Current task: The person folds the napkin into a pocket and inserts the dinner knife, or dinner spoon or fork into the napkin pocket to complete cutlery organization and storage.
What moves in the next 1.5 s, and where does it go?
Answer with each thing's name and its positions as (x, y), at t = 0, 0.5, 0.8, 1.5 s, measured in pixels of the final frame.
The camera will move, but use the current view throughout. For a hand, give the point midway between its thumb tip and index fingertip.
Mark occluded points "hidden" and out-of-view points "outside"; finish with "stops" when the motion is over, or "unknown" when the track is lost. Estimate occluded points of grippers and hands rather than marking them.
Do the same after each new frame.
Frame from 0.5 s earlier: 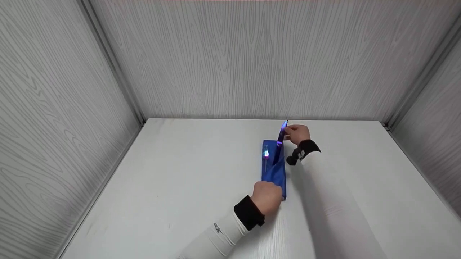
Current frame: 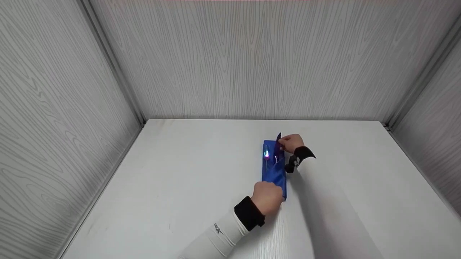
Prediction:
right hand: (277, 138) (275, 146) (275, 151) (276, 153)

